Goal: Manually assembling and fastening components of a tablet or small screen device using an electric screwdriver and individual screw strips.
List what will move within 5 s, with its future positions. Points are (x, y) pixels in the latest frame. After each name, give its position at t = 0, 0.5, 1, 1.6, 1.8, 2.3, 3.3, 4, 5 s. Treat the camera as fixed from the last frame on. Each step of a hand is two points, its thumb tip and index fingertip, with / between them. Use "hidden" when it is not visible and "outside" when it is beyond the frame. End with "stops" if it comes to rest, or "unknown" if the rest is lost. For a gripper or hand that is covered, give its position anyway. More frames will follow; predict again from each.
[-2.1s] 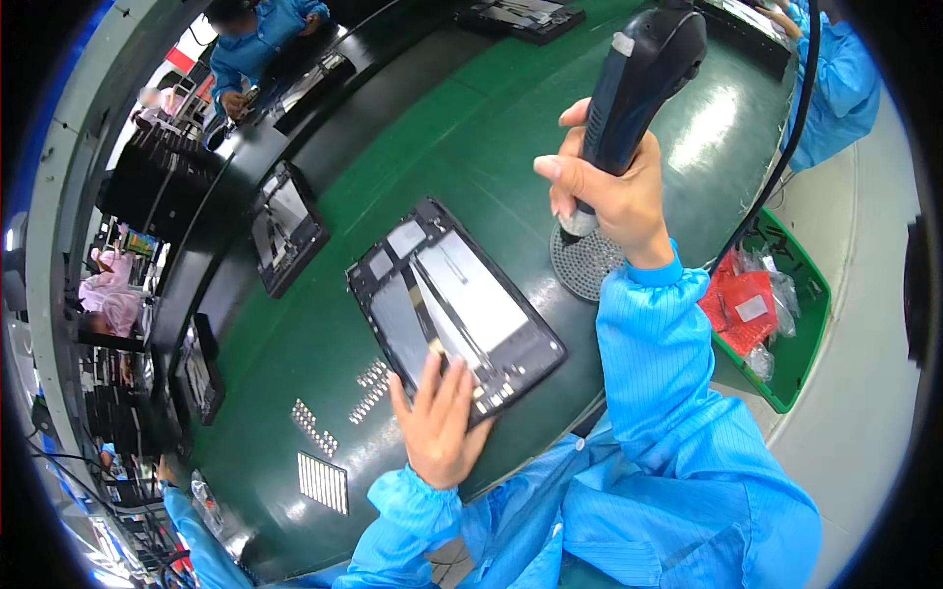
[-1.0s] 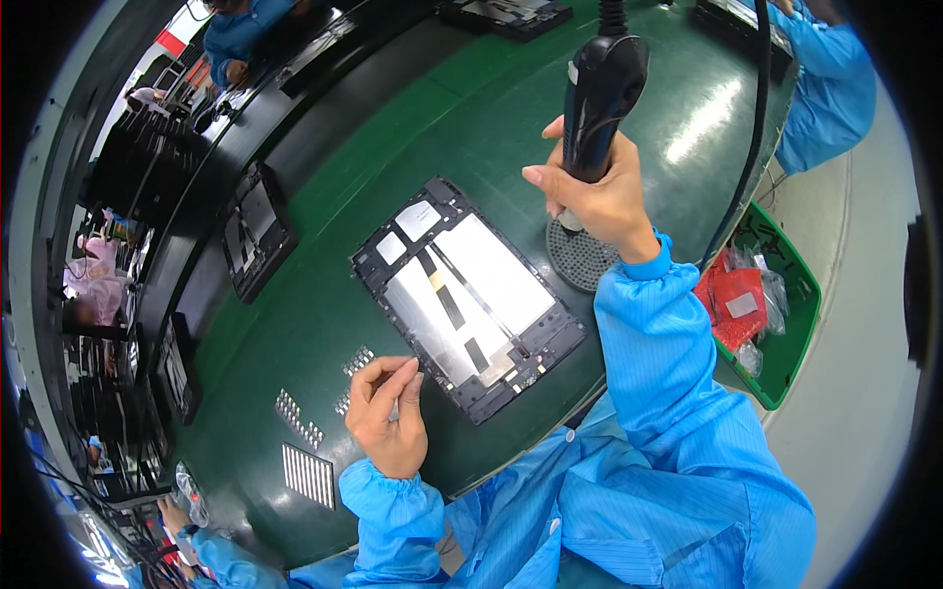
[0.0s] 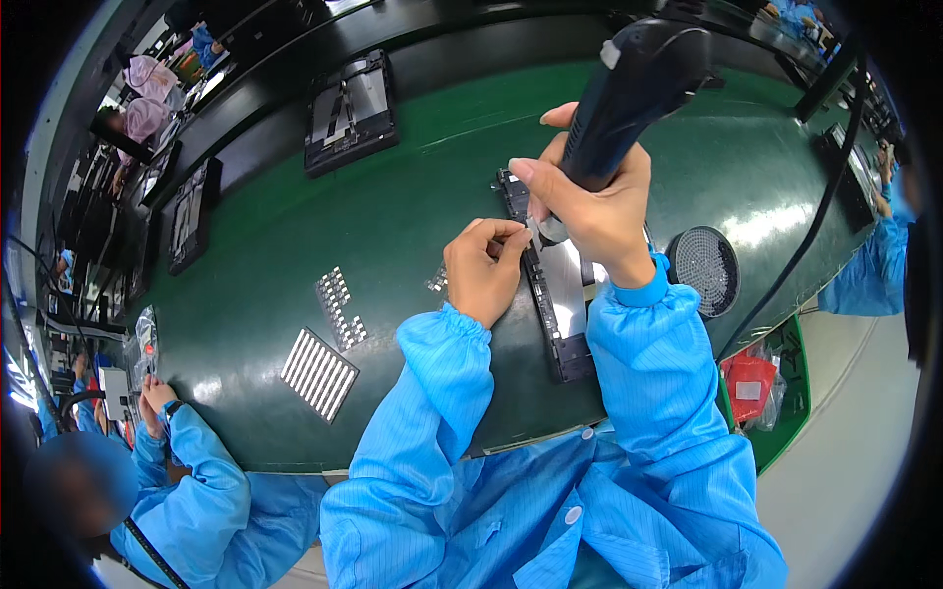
black electric screwdriver: (626, 106) (591, 109) (588, 114) (580, 118) (606, 107) (807, 196) (774, 187) (809, 195) (672, 147)
strip of small metal clips: (439, 278) (439, 278) (439, 278) (439, 278) (439, 278) (432, 291) (441, 300) hidden hidden
left hand: (524, 237)/(519, 235) (521, 236)/(517, 236) (520, 236)/(520, 237) (499, 225)/(501, 226) (422, 241)/(415, 234) (420, 299)/(406, 280) (416, 292)/(412, 280) (520, 164)/(511, 162) (451, 271)/(448, 268)
right hand: (521, 169)/(544, 120) (496, 169)/(517, 126) (496, 171)/(515, 131) (490, 179)/(509, 134) (511, 164)/(528, 113) (740, 192)/(755, 172) (715, 195)/(734, 179) (737, 187)/(756, 163) (561, 203)/(584, 153)

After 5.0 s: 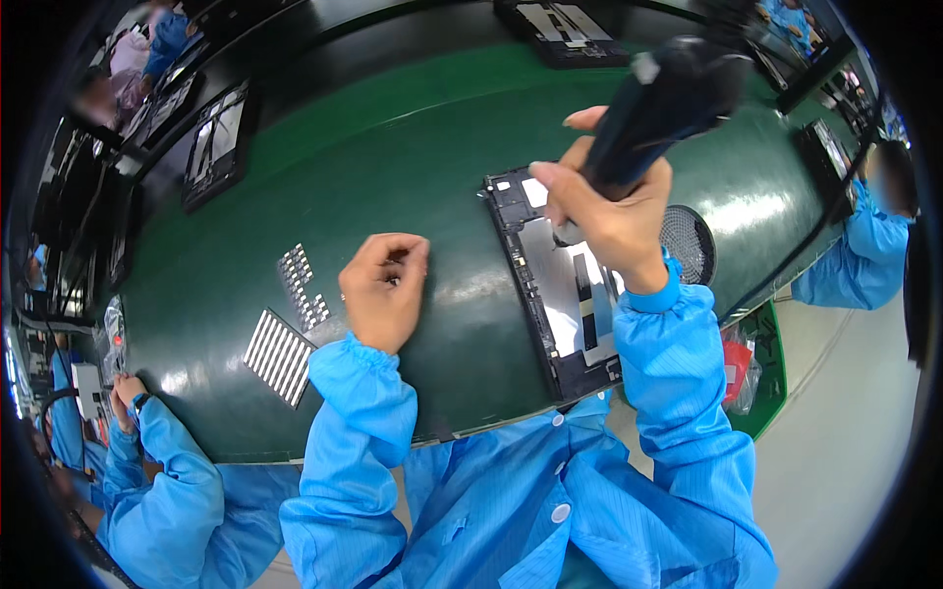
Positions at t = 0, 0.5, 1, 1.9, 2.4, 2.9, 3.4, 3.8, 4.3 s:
black electric screwdriver: (656, 118) (591, 99) (597, 113) (760, 147) (672, 152) (644, 160) (600, 168) (642, 146) (784, 190)
open tablet chassis: (572, 280) (572, 280) (572, 280) (563, 256) (399, 83) (365, 52) stops
open tablet chassis: (560, 29) (560, 29) (560, 29) (560, 29) (560, 29) (560, 29) (491, 22) (527, 68) (557, 243)
left hand: (420, 246)/(416, 242) (402, 234)/(404, 227) (389, 247)/(402, 232) (594, 375)/(602, 346) (414, 158)/(404, 139) (439, 112)/(451, 83) (455, 72)/(459, 45) (497, 130)/(509, 87) (536, 366)/(552, 326)
right hand: (537, 171)/(563, 120) (481, 169)/(502, 118) (478, 184)/(498, 135) (692, 114)/(723, 78) (609, 168)/(625, 128) (645, 180)/(599, 153) (573, 218)/(587, 143) (597, 163)/(622, 149) (716, 177)/(737, 163)

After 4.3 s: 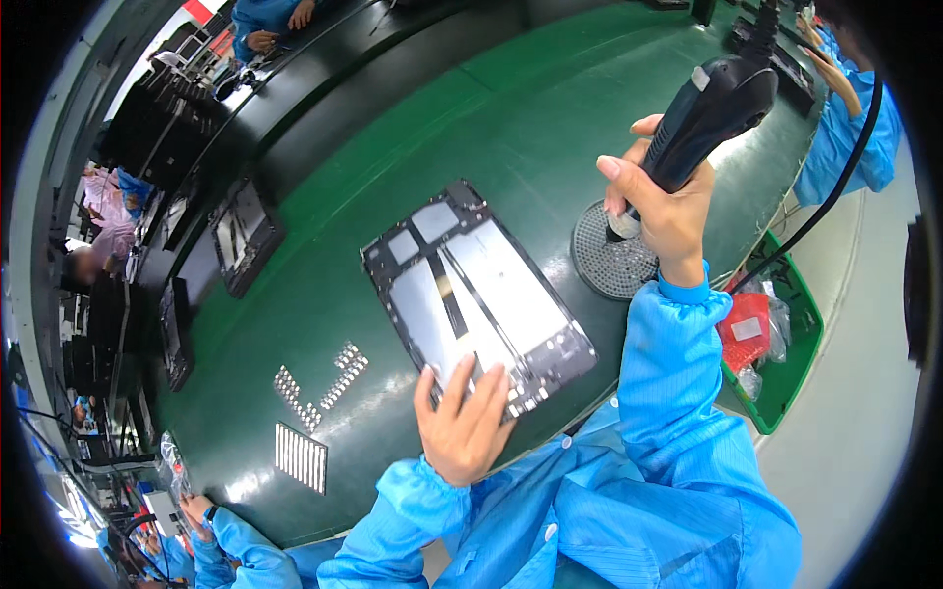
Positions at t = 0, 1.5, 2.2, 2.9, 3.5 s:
black electric screwdriver: (700, 130) (675, 135) (413, 172) (387, 185) (386, 207)
left hand: (506, 416)/(498, 381) (418, 353)/(413, 345) (423, 303)/(415, 300) stops
right hand: (604, 163)/(630, 129) (570, 175)/(593, 119) (355, 274)/(351, 220) (342, 279)/(339, 227) (347, 293)/(336, 246)

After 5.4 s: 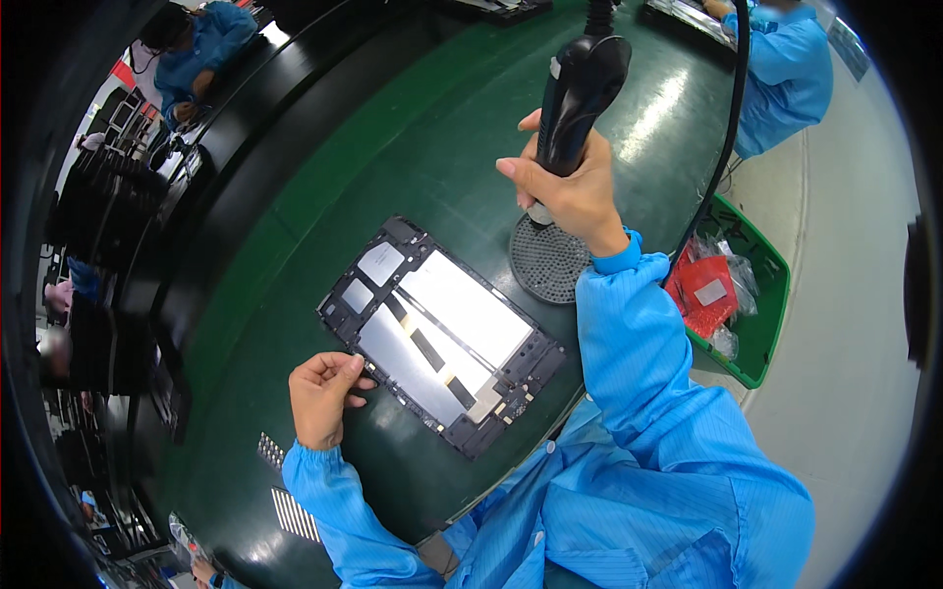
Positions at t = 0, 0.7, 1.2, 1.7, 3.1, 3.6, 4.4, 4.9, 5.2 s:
black electric screwdriver: (575, 110) (542, 141) (335, 228) (307, 243) (300, 247) (296, 252) (406, 170) (477, 115) (423, 180)
open tablet chassis: (439, 334) (439, 334) (439, 334) (439, 334) (439, 334) (439, 334) (439, 334) (437, 324) (274, 237)
left hand: (357, 359)/(356, 362) (363, 345)/(368, 347) (367, 345)/(374, 347) (381, 357)/(372, 340) (367, 349)/(367, 341) (368, 348)/(368, 341) (377, 342)/(367, 339) (510, 425)/(497, 398) (314, 292)/(302, 277)
right hand: (502, 165)/(521, 127) (436, 212)/(446, 149) (309, 323)/(297, 271) (282, 315)/(276, 259) (287, 333)/(275, 290) (287, 341)/(275, 301) (356, 211)/(353, 147) (439, 125)/(431, 101) (409, 221)/(394, 195)

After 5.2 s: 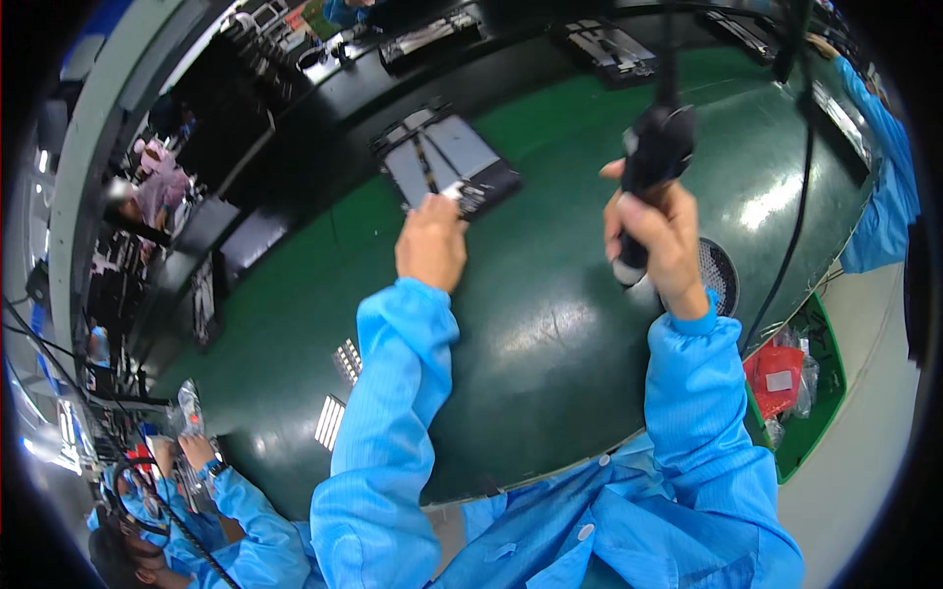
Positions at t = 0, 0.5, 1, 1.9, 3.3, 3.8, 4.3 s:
black electric screwdriver: (651, 174) (676, 188) (689, 200) (667, 206) (627, 214) (529, 281) (517, 261)
open tablet chassis: (445, 162) (324, 238) stops
open tablet chassis: (607, 49) (607, 49) (607, 49) (607, 49) (607, 49) (607, 49) (591, 62)
left hand: (467, 228)/(461, 209) (511, 249)/(501, 227) (573, 325)/(569, 317) (433, 352)/(406, 340) (477, 277)/(493, 263) (529, 141)/(533, 100) (532, 113)/(526, 71)
right hand: (631, 201)/(618, 174) (593, 228)/(614, 209) (607, 233)/(625, 200) (590, 244)/(604, 209) (555, 259)/(571, 235) (533, 304)/(546, 253) (534, 298)/(537, 238)

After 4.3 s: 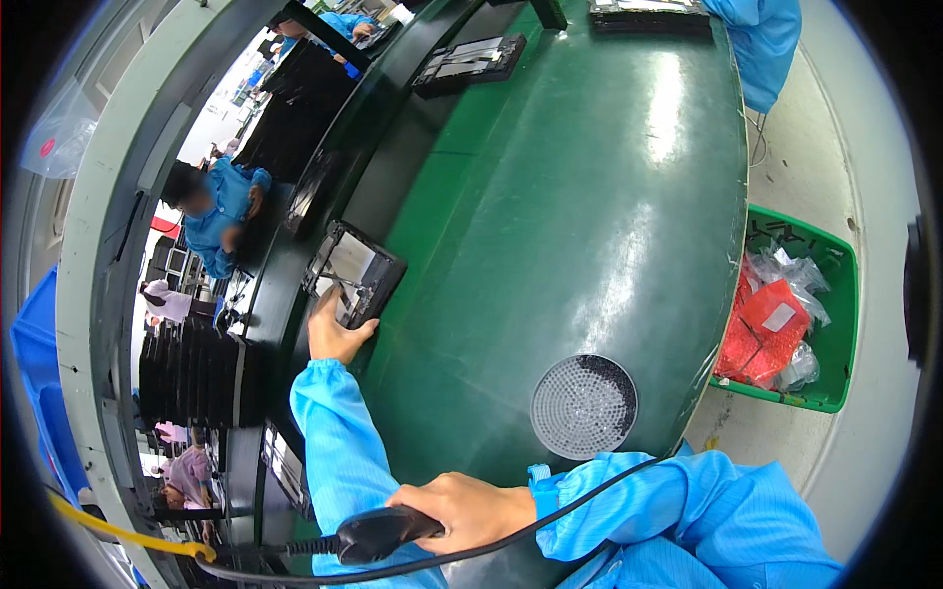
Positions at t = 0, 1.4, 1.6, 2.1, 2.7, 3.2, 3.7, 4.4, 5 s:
black electric screwdriver: (386, 532) (419, 440) (469, 411) (475, 385) (473, 390) (393, 565) (339, 532) (346, 524) (347, 538)
open tablet chassis: (354, 272) (499, 495) (501, 489) (495, 502) stops
left hand: (370, 324)/(339, 290) (568, 566)/(547, 555) (567, 562)/(548, 551) (480, 565)/(476, 560) (446, 559)/(440, 555) (443, 527)/(443, 521) (445, 520)/(444, 516) stops
right hand: (417, 541)/(390, 507) (412, 485)/(401, 441) (435, 452)/(434, 413) (446, 439)/(445, 406) (446, 440)/(443, 403) (396, 560)/(369, 533) (359, 562)/(336, 542) (365, 553)/(345, 533) (373, 566)/(347, 553)

